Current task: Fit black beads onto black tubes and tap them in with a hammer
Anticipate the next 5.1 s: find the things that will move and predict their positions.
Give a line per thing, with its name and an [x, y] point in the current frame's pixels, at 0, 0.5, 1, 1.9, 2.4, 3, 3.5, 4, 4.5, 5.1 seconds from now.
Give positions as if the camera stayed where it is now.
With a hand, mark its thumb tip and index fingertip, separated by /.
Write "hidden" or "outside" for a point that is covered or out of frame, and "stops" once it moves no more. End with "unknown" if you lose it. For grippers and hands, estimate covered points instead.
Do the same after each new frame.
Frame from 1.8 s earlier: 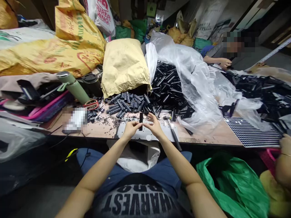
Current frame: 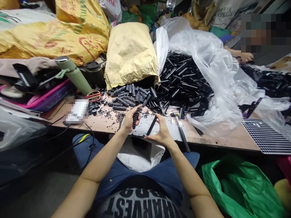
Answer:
small hammer with black handle: [181, 131] [181, 131] [181, 131] [167, 129] [166, 128] [178, 130] [180, 135] stops
black tube: [152, 126] [151, 130] [152, 127] [153, 131] [153, 133] hidden hidden hidden hidden hidden
black beaded strip: [135, 119] [147, 130] [151, 127] hidden hidden hidden hidden hidden hidden hidden
black beaded strip: hidden hidden hidden hidden hidden hidden [137, 117] [129, 119] [127, 120] [103, 124]
left hand: [137, 107]/[142, 105] [152, 116]/[152, 121] [156, 124]/[155, 120] [155, 133]/[155, 124] [152, 133]/[154, 130] [142, 109]/[135, 104] [138, 117]/[139, 112] [132, 117]/[133, 115] [130, 119]/[130, 115] [107, 120]/[108, 119]
right hand: [145, 137]/[156, 112] [145, 142]/[152, 116] [147, 134]/[153, 117] [169, 139]/[167, 140] [169, 136]/[169, 139] [172, 129]/[175, 128] [144, 111]/[143, 110] [139, 109]/[137, 108] [130, 116]/[129, 113] [110, 113]/[108, 113]

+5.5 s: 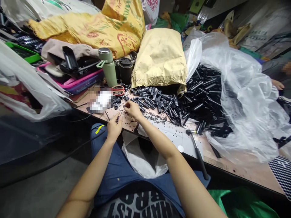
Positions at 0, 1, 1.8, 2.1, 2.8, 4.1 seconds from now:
black beaded strip: [117, 119] [111, 118] [142, 123] [142, 123] [165, 131] [170, 138]
left hand: [122, 116]/[121, 112] [115, 117]/[115, 112] [145, 123]/[145, 119] [145, 123]/[145, 118] [166, 132]/[166, 126] [175, 130]/[173, 126]
right hand: [125, 108]/[124, 106] [117, 109]/[116, 110] [149, 118]/[146, 116] [146, 115]/[146, 116] [170, 128]/[169, 128] [168, 143]/[178, 123]

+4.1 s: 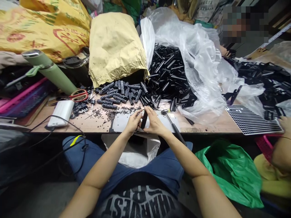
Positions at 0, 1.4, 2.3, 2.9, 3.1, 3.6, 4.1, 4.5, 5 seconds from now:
small hammer with black handle: [174, 127] [174, 127] [159, 122] [167, 121] [167, 124] [166, 123] [170, 128] stops
black beaded strip: [139, 123] hidden hidden [140, 141] hidden hidden hidden hidden hidden
black tube: [144, 119] [149, 120] [138, 122] [139, 139] hidden hidden hidden hidden hidden
black beaded strip: hidden hidden hidden hidden hidden [123, 106] [85, 112] stops
left hand: [143, 114]/[144, 111] [146, 125]/[149, 118] [153, 129]/[150, 117] [142, 115]/[141, 112] [135, 97]/[133, 97] [127, 103]/[128, 106] [88, 118]/[90, 119] [104, 112]/[99, 109] [133, 108]/[133, 105]
right hand: [144, 128]/[144, 106] [149, 128]/[155, 114] [160, 130]/[158, 134] [168, 125]/[170, 129] [169, 124]/[172, 126] [163, 123]/[165, 124] [157, 118]/[158, 117] [130, 102]/[134, 104] [149, 99]/[150, 97]

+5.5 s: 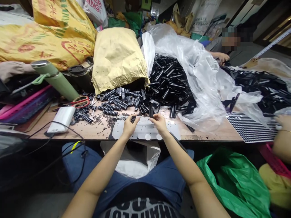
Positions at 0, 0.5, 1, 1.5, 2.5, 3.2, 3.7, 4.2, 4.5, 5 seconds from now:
small hammer with black handle: [175, 137] [175, 137] [175, 137] [175, 137] [162, 132] [165, 130] [172, 136] stops
black beaded strip: [133, 119] [139, 121] [136, 127] [141, 131] hidden [136, 154] hidden hidden hidden hidden
black tube: [151, 111] [145, 125] [146, 126] [144, 129] [147, 127] [136, 151] hidden hidden hidden hidden
black beaded strip: hidden hidden hidden hidden hidden hidden [132, 111] [140, 117] [140, 121] [140, 130]
black tube: hidden hidden hidden hidden hidden hidden hidden [146, 112] [147, 122] [146, 130]
left hand: [139, 117]/[138, 115] [148, 124]/[144, 124] [139, 115]/[142, 114] [144, 116]/[146, 121] [146, 131]/[149, 125] [144, 129]/[142, 129] [135, 111]/[132, 109] [148, 113]/[145, 115] [147, 118]/[145, 117] [143, 117]/[144, 115]
right hand: [150, 117]/[153, 116] [150, 115]/[150, 119] [143, 137]/[149, 113] [140, 141]/[145, 117] [163, 135]/[164, 140] [166, 132]/[167, 136] [172, 115]/[172, 115] [150, 115]/[149, 118] [145, 132]/[145, 111] [142, 142]/[147, 117]

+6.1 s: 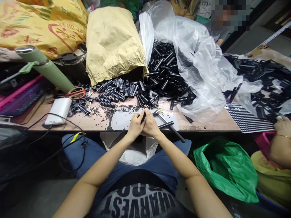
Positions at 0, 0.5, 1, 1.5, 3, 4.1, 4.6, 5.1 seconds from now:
small hammer with black handle: [169, 126] [169, 126] [168, 116] [143, 126] [168, 125] stops
black tube: [166, 125] [172, 117] [175, 120] [175, 120] [145, 123] [139, 117] [139, 118] [130, 116]
black beaded strip: hidden hidden hidden hidden [106, 98] [132, 117] [94, 106] [84, 109]
left hand: [145, 119]/[144, 111] [142, 120]/[145, 117] [141, 120]/[145, 116] [149, 127]/[149, 117] [114, 106]/[115, 101] [133, 106]/[137, 106] [96, 102]/[99, 104] [137, 95]/[138, 93]
right hand: [140, 125]/[143, 109] [171, 112]/[169, 110] [169, 121]/[167, 123] [149, 131]/[149, 134] [139, 134]/[147, 115] [134, 129]/[141, 105] [136, 125]/[140, 107] [138, 106]/[138, 101]

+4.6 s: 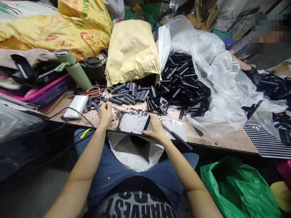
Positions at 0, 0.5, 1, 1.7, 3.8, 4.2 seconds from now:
black tube: [147, 124] [138, 120] [138, 120] [138, 120] [147, 125] [149, 126]
black beaded strip: [107, 107] [97, 108] stops
black beaded strip: hidden hidden hidden [130, 111] [143, 127] [147, 128]
left hand: [109, 103]/[111, 105] [147, 100]/[148, 99] [123, 100]/[122, 96] [134, 111]/[135, 107] [147, 114]/[148, 118] [152, 118]/[154, 121]
right hand: [143, 130]/[149, 112] [147, 111]/[147, 106] [148, 95]/[147, 97] [138, 105]/[137, 103] [142, 138]/[148, 114] [146, 135]/[151, 116]

